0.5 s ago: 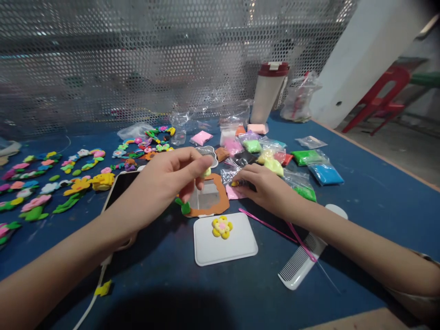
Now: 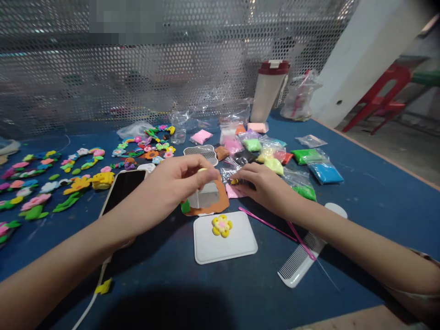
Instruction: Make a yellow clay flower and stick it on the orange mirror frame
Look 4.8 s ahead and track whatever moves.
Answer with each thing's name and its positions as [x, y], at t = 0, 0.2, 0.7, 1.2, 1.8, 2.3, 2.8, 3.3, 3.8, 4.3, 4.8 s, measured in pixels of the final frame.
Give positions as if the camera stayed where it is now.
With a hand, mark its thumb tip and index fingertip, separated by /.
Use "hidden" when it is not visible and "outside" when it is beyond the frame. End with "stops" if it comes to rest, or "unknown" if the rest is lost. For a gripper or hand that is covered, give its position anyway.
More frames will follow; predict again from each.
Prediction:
yellow clay flower with pink center: [221, 225] [221, 225] [221, 225] [221, 225] [221, 225] [221, 225] [221, 225] [220, 219] [220, 221] [220, 225] [214, 230]
pale yellow clay lump: [202, 171] [212, 182] [207, 169] [225, 192] [232, 201] [212, 173] [198, 225] [201, 224] [201, 227] [205, 225] [196, 215]
small pale yellow clay petal: hidden hidden hidden hidden hidden hidden [245, 201] [243, 200] [236, 201] [228, 201] [219, 209]
left hand: [220, 170]/[218, 184] [221, 186]/[225, 186] [218, 172]/[220, 178] [234, 198]/[233, 199] [247, 206]/[240, 216] [225, 180]/[225, 187] [211, 228]/[205, 235] [205, 225]/[215, 230] [214, 234]/[200, 234] [218, 232]/[205, 230] [202, 219]/[212, 211]
right hand: [237, 185]/[231, 183] [239, 185]/[231, 176] [260, 196]/[235, 192] [257, 199]/[235, 194] [242, 204]/[240, 204] [253, 184]/[256, 188] [239, 205]/[238, 207] [238, 202]/[240, 204] [232, 206]/[225, 208] [224, 215]/[219, 206] [217, 217]/[210, 213]

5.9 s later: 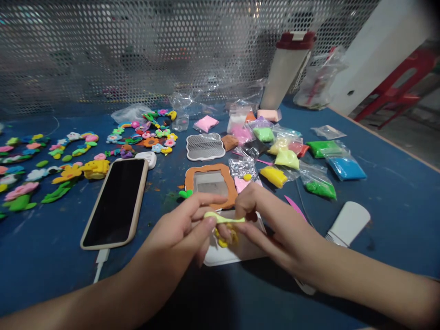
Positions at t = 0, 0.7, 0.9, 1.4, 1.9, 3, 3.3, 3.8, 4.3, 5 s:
pale yellow clay lump: [212, 217] [205, 216] [205, 219] [196, 215] [195, 217] [196, 218] [196, 217] [200, 219] stops
pink sculpting stick: [260, 219] [260, 219] [260, 219] [260, 219] [260, 219] [265, 210] [269, 199] [269, 212] [264, 213] [273, 210]
small pale yellow clay petal: [241, 220] [259, 207] [255, 198] [255, 208] [254, 215] [248, 217] stops
left hand: [215, 215]/[223, 205] [209, 213]/[218, 218] [213, 218]/[220, 222] [210, 212]/[214, 215] [216, 220]/[206, 226] [213, 214]/[215, 227] [214, 212]/[219, 225] [216, 215]/[218, 235] [220, 218]/[222, 238] [215, 215]/[207, 240]
right hand: [238, 223]/[244, 227] [249, 211]/[257, 205] [251, 202]/[251, 195] [249, 209]/[249, 212] [250, 216]/[250, 220] [272, 214]/[278, 219] [278, 205]/[275, 213] [277, 212]/[269, 219] [274, 213]/[266, 222] [284, 211]/[278, 217]

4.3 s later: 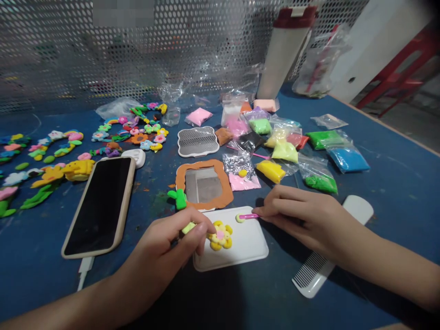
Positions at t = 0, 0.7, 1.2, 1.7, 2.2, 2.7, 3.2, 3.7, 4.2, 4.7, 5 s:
yellow clay flower with pink center: [220, 236] [220, 236] [220, 236] [220, 236] [219, 245] [217, 245] [218, 243] [216, 241] stops
pale yellow clay lump: [188, 227] [185, 226] hidden hidden hidden hidden hidden hidden [183, 237] [213, 249] [211, 253]
pink sculpting stick: [257, 215] [268, 212] hidden hidden hidden hidden hidden hidden hidden [311, 230] [311, 230]
small pale yellow clay petal: [239, 218] [241, 217] [241, 221] [240, 216] [221, 223] [219, 232] [222, 231] [219, 226] hidden hidden hidden
left hand: [207, 223]/[211, 244] [202, 220]/[194, 247] [200, 237]/[214, 230] [213, 254]/[215, 227] [213, 244]/[214, 240] [211, 245]/[211, 242] [216, 244]/[209, 250] [213, 234]/[204, 251] [187, 242]/[202, 235] [230, 261]/[221, 264] [232, 262]/[218, 276]
right hand: [269, 214]/[260, 224] [280, 211]/[274, 218] [251, 221]/[226, 222] [244, 219]/[237, 219] [222, 231]/[211, 226] [216, 238]/[212, 237] [224, 249]/[214, 235] [225, 240]/[210, 220] [230, 222]/[221, 203] [230, 253]/[219, 257] [224, 267]/[219, 268]

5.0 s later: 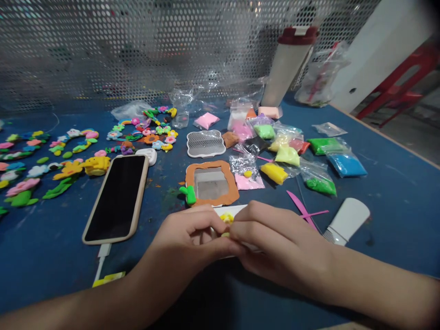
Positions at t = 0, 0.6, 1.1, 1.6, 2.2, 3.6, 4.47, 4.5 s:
pale yellow clay lump: [225, 236] [196, 203] [209, 226] [205, 220] [200, 214] hidden hidden hidden
pink sculpting stick: [309, 214] [309, 214] [309, 214] [309, 214] [309, 214] [309, 214] [283, 211] [279, 210]
small pale yellow clay petal: hidden [265, 199] [262, 199] [257, 211] [252, 205] [243, 217] stops
left hand: [244, 243]/[232, 254] [209, 204]/[214, 207] [229, 236]/[215, 231] [218, 213]/[221, 216] [217, 212]/[219, 218] [207, 203]/[217, 212] [211, 206]/[218, 217] [211, 206]/[218, 216]
right hand: [237, 246]/[232, 249] [260, 203]/[256, 209] [256, 204]/[258, 202] [251, 213]/[251, 213] [249, 209]/[247, 216] [247, 215]/[240, 221] [285, 207]/[287, 217] [283, 206]/[283, 216]

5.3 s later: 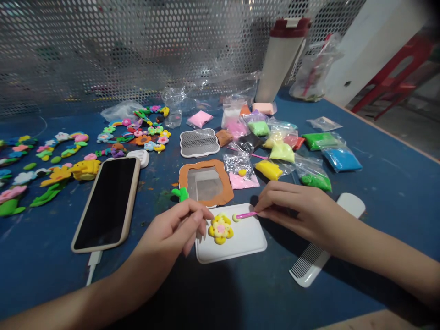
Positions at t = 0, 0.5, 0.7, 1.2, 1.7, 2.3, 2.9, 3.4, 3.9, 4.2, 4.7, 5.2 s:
pale yellow clay lump: hidden hidden hidden [197, 232] [182, 220] [176, 220] [181, 229] [183, 230] [187, 226] [175, 216] [197, 225] [227, 237]
pink sculpting stick: [255, 214] [259, 213] [276, 208] [247, 225] [285, 217] [294, 211] stops
small pale yellow clay petal: [236, 217] [238, 216] [255, 212] [224, 224] [207, 212] [201, 212] [207, 224] [207, 224] [209, 219] [210, 222] hidden hidden
left hand: [204, 212]/[210, 223] [201, 212]/[211, 215] [197, 213]/[210, 217] [233, 229]/[225, 243] [213, 214]/[212, 228] [206, 213]/[201, 228] [206, 226]/[200, 241] [209, 228]/[203, 241] [223, 230]/[208, 235] [200, 209]/[201, 212] [214, 209]/[206, 234] [235, 242]/[228, 240]
right hand: [262, 210]/[259, 217] [267, 207]/[266, 216] [280, 207]/[282, 214] [267, 221]/[259, 229] [283, 214]/[282, 218] [223, 239]/[212, 221] [222, 241]/[215, 216] [219, 244]/[211, 220] [217, 235]/[212, 211] [222, 238]/[217, 220] [228, 241]/[221, 221] [233, 244]/[230, 242]

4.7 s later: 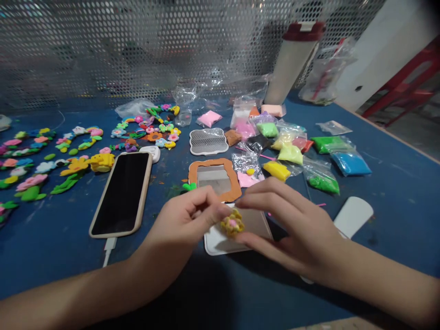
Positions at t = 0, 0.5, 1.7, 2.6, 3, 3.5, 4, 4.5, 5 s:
pale yellow clay lump: [211, 215] [241, 226] [240, 217] [208, 201] hidden hidden hidden hidden hidden
small pale yellow clay petal: hidden hidden hidden [262, 185] [269, 183] [263, 198] [264, 196] [257, 205] [251, 210]
left hand: [229, 201]/[220, 223] [248, 231]/[241, 229] [238, 214]/[230, 216] [214, 195]/[218, 199] [221, 205]/[225, 207] [218, 202]/[222, 204] [220, 203]/[216, 219] [221, 206]/[216, 222] [220, 207]/[215, 223]
right hand: [241, 230]/[235, 211] [247, 232]/[245, 230] [244, 223]/[240, 218] [261, 184]/[252, 189] [266, 181]/[254, 188] [257, 201]/[255, 198] [258, 196]/[254, 198] [255, 206]/[253, 212] [258, 213]/[242, 207]

